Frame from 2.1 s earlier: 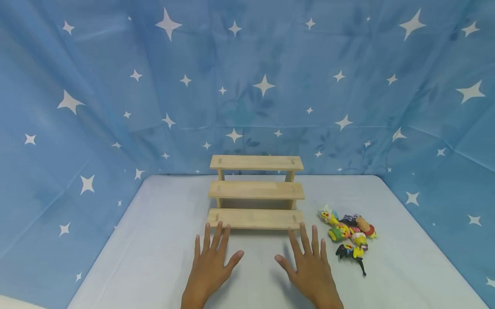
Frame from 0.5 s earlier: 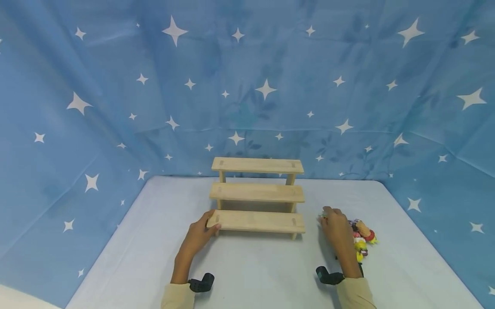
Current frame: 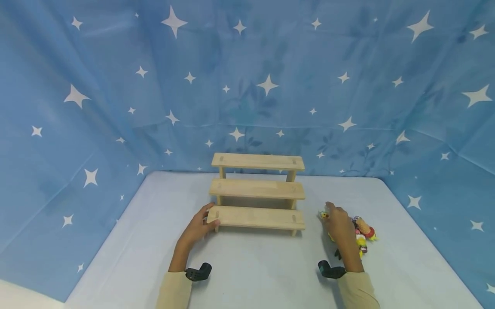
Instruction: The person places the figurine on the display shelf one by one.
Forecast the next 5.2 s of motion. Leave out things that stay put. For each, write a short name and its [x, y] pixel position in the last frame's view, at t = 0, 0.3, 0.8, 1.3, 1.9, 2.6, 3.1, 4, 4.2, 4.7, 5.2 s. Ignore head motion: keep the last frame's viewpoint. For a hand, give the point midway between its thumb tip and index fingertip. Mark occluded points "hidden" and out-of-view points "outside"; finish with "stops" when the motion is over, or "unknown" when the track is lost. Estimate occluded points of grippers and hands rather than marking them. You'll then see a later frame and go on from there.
yellow figurine with white hood: [324, 215] [324, 215] [323, 215] [322, 216] [324, 205] [329, 196] [323, 183] [278, 162] [266, 158] [247, 152] [238, 152]
right hand: [331, 213] [330, 213] [328, 214] [328, 216] [328, 203] [335, 193] [327, 182] [281, 163] [268, 161] [250, 154] [242, 152]

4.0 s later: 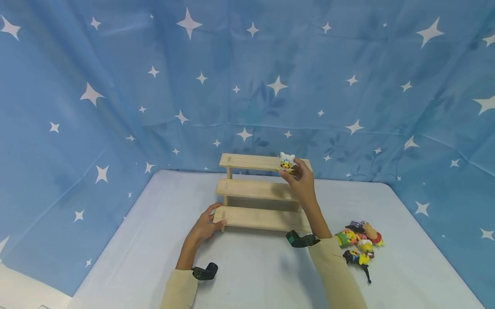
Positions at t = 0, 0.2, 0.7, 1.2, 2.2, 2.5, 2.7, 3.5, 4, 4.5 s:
yellow figurine with white hood: [287, 163] [275, 160] [255, 153] [247, 153] [243, 152] stops
right hand: [289, 165] [276, 162] [258, 155] [250, 153] stops

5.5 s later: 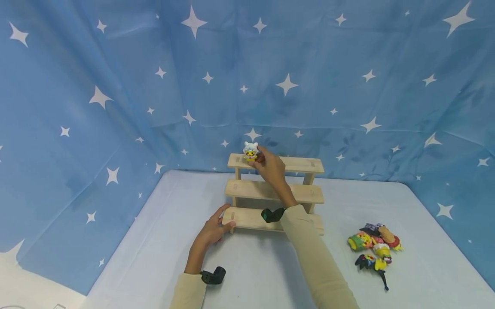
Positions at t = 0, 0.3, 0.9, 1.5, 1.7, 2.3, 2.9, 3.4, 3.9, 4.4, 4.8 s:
right hand: [256, 154] [258, 154] [269, 164] [289, 189] [302, 190] [335, 196] [369, 214] [391, 227] [395, 233] stops

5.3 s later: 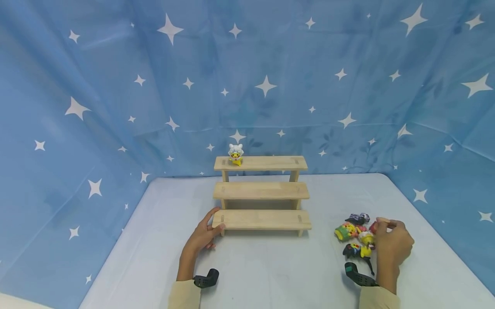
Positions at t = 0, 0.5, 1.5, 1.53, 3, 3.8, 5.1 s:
red ice-cream cone alien figurine: [375, 227] [383, 221] [370, 205] [370, 205] [337, 193] [313, 167] [288, 153]
right hand: [395, 223] [406, 220] [383, 204] [382, 204] [339, 193] [316, 168] [293, 154]

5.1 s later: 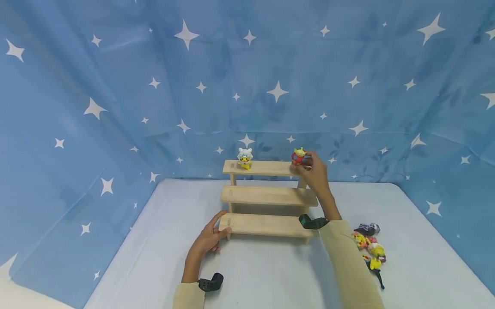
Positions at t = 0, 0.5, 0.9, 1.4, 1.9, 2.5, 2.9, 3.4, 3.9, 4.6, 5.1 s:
right hand: [302, 159] [297, 159] [297, 162] [294, 163] [296, 165] [295, 167] [295, 168] [297, 168] [306, 175] [321, 195] [347, 211]

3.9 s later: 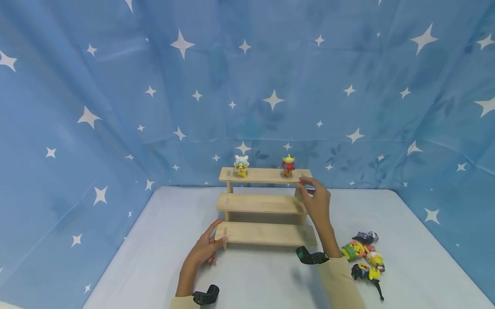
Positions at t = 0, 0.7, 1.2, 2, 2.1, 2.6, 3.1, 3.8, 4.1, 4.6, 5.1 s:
yellow and green figurine with pink hood: [354, 250] [354, 250] [354, 250] [352, 247] [352, 247] [350, 246] [348, 244] [343, 241] [339, 239] [346, 228] [340, 212]
right hand: [303, 182] [318, 202] [345, 218] [356, 247] [355, 247] [353, 245] [353, 246] [343, 242] [338, 239] [344, 228] [343, 212]

